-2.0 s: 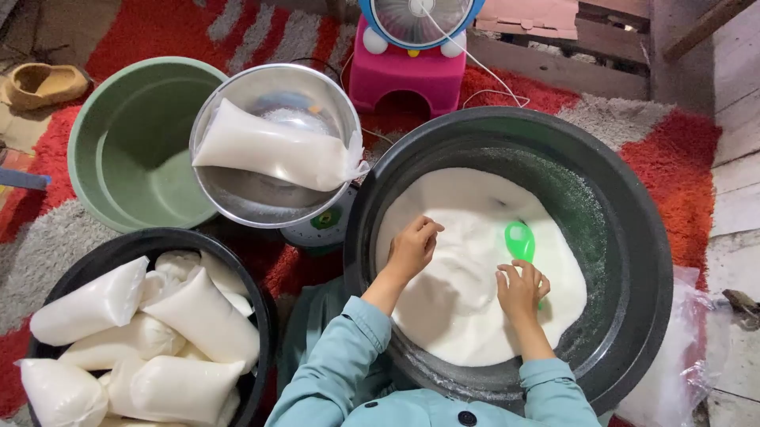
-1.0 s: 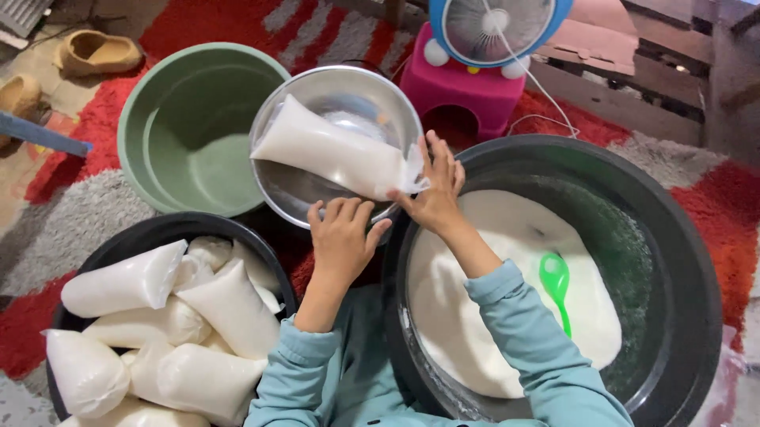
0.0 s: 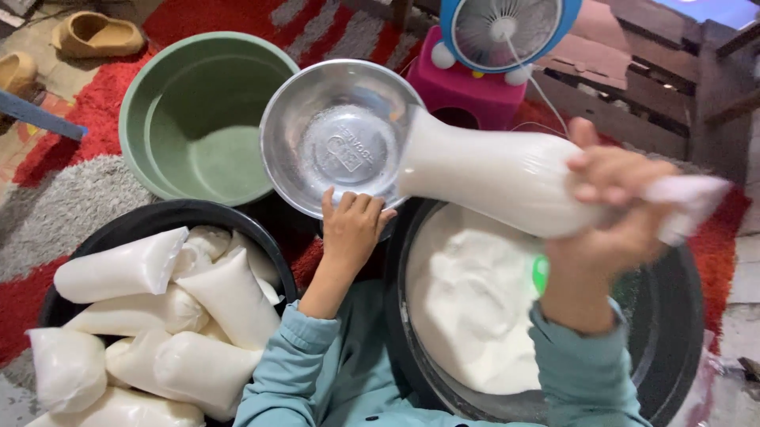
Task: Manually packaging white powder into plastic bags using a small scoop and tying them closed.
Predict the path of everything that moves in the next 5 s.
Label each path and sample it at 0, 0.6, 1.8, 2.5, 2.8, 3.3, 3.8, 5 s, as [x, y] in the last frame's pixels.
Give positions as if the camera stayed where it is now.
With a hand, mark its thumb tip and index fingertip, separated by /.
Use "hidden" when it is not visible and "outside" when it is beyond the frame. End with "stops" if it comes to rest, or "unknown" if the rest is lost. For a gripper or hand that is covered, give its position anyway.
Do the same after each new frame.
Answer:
filled plastic bag of white powder: [505, 176] [566, 347] [543, 343] [535, 340] [533, 338] [542, 339] [543, 343] [531, 338]
left hand: [390, 209]/[377, 201] [472, 326]/[488, 289] [530, 321]/[533, 318] [519, 322]/[521, 323] [521, 322]/[523, 322] [524, 324]/[527, 320] [536, 328]/[532, 323] [534, 307]/[526, 318]
right hand: [667, 182]/[620, 199] [612, 343]/[558, 333] [571, 361]/[588, 365] [565, 346]/[566, 339] [539, 357]/[547, 334] [565, 346]/[574, 349] [563, 346]/[569, 345] [552, 340]/[556, 333]

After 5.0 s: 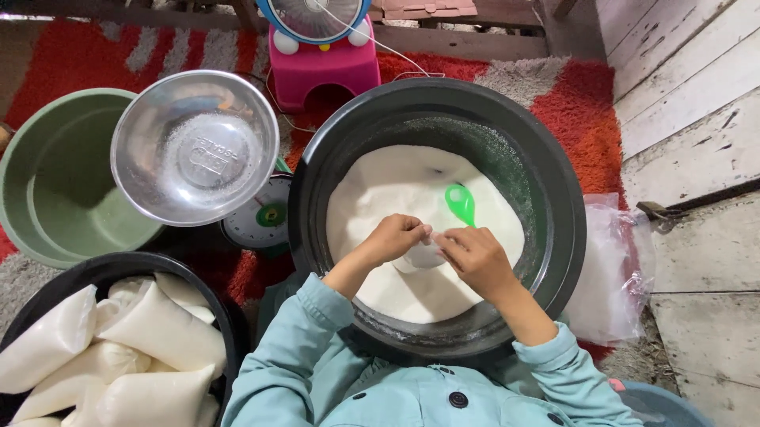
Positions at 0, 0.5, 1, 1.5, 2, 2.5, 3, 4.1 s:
filled plastic bag of white powder: [423, 255] [429, 256] [428, 255] [427, 256] [422, 256] [427, 256] [424, 275] [423, 264]
left hand: [425, 229]/[425, 242] [421, 246]/[422, 243] [423, 238]/[421, 229] [421, 245]/[419, 246] [403, 243]/[419, 244] [410, 245]/[414, 240] [414, 246]/[410, 246] [420, 257]/[417, 251]
right hand: [435, 247]/[437, 241] [443, 240]/[439, 250] [442, 246]/[441, 247] [439, 267]/[431, 242] [445, 258]/[433, 241] [441, 256]/[456, 259] [437, 260]/[447, 282] [430, 258]/[431, 249]

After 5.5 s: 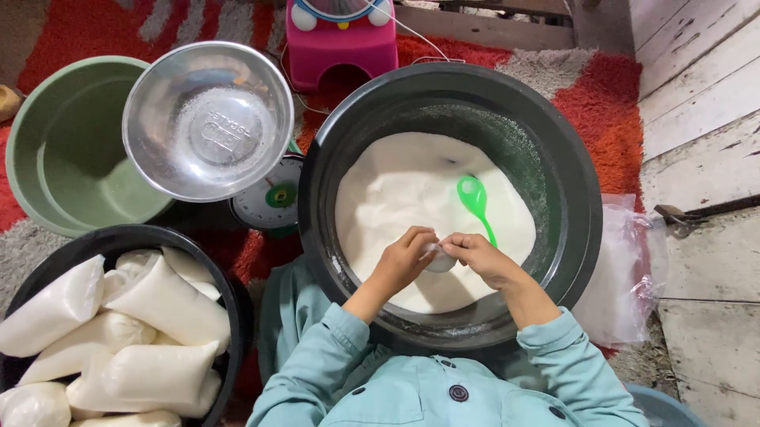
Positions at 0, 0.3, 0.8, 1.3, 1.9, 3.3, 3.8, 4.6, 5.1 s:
filled plastic bag of white powder: [439, 259] [435, 258] [437, 248] [435, 251] [441, 254] [441, 259] [442, 260] [443, 273] [439, 269]
left hand: [432, 251]/[436, 240] [433, 245]/[436, 245] [420, 245]/[420, 249] [428, 243]/[419, 250] [429, 257]/[420, 264] [434, 250]/[433, 233] [435, 254]/[428, 253] [440, 261]/[443, 266] [435, 277]/[433, 277]
right hand: [444, 247]/[436, 252] [443, 254]/[435, 246] [454, 237]/[450, 237] [435, 242]/[431, 231] [446, 237]/[441, 236] [441, 251]/[438, 250] [440, 249]/[445, 245] [444, 258]/[439, 261] [443, 261]/[446, 245]

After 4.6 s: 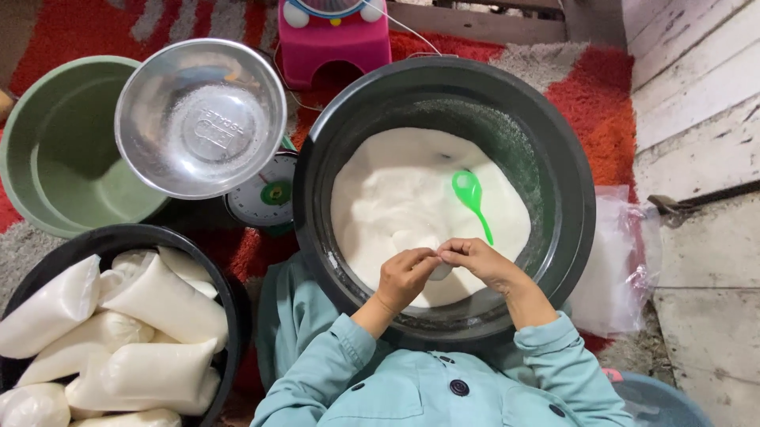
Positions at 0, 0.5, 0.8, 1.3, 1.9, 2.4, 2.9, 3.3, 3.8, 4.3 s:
filled plastic bag of white powder: [438, 268] [435, 264] [423, 258] [433, 245] [433, 258] [426, 255] [427, 258] [361, 233] [7, 357] [56, 338]
left hand: [435, 256]/[438, 261] [431, 272]/[428, 272] [399, 246]/[399, 260] [430, 241]/[414, 225] [442, 264]/[410, 229] [441, 271]/[402, 221] [437, 278]/[405, 228] [371, 247]/[323, 210] [28, 332]/outside [55, 332]/[16, 371]
right hand: [439, 253]/[434, 256] [439, 256]/[442, 241] [428, 282]/[421, 239] [516, 251]/[528, 201] [443, 196]/[433, 197] [495, 175]/[466, 172] [452, 191]/[428, 204] [454, 202]/[449, 206] [462, 202]/[457, 206] [461, 201]/[458, 209]

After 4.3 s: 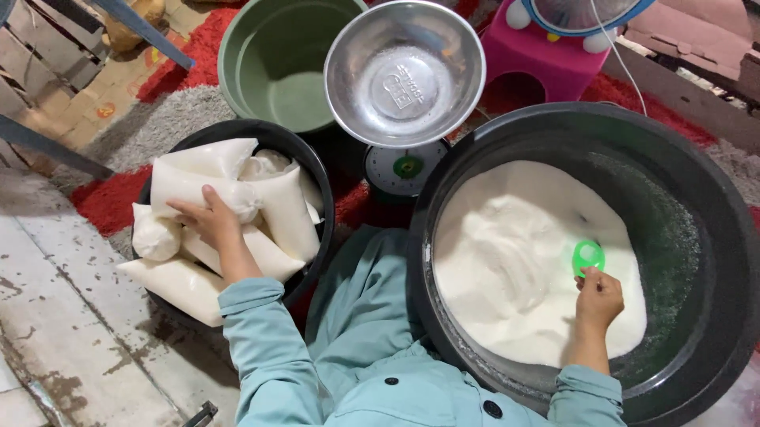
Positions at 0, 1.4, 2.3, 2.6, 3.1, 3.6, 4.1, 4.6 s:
filled plastic bag of white powder: [202, 193] [202, 210] stops
green plastic scoop: [588, 259] [588, 259] [588, 259] [588, 259] [588, 259] [588, 259] [588, 259] [583, 278]
clear plastic bag: hidden hidden [596, 296] [561, 250] [560, 235] [575, 252] [580, 250] [551, 205]
left hand: [205, 189]/[169, 203] [477, 241]/[492, 231] [539, 224]/[537, 246] [528, 197]/[522, 194] [545, 190]/[529, 203] [579, 256]/[559, 252] [539, 216]/[560, 223] [520, 184]/[540, 156]
right hand: [591, 270]/[583, 276] outside [666, 289]/[654, 295] [633, 269]/[629, 272] [593, 255]/[590, 255] [588, 257]/[579, 264] [602, 278]/[603, 287] [576, 307]/[595, 310]

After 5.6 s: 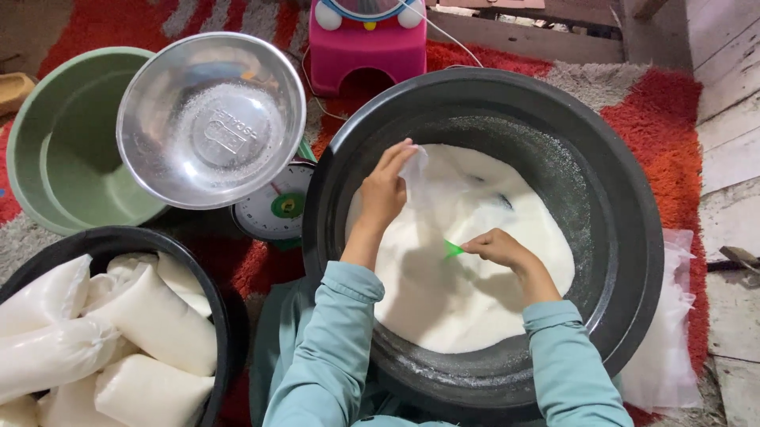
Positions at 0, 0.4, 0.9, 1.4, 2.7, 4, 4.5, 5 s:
green plastic scoop: [452, 249] [481, 221] [470, 198] [463, 195] [473, 247] [478, 179] [467, 182] [461, 180]
clear plastic bag: [430, 192] [437, 219] [444, 218] [445, 213] [435, 196] [450, 202] [449, 202] [443, 198]
left hand: [393, 181]/[416, 149] [405, 202]/[422, 179] [426, 208]/[423, 185] [429, 207]/[423, 183] [404, 200]/[413, 190] [430, 205]/[430, 169] [432, 204]/[425, 172] [426, 203]/[424, 170]
right hand: [467, 248]/[466, 249] [517, 228]/[512, 230] [497, 219]/[497, 212] [491, 225]/[488, 212] [496, 250]/[500, 246] [504, 214]/[505, 200] [491, 217]/[493, 200] [485, 214]/[482, 201]

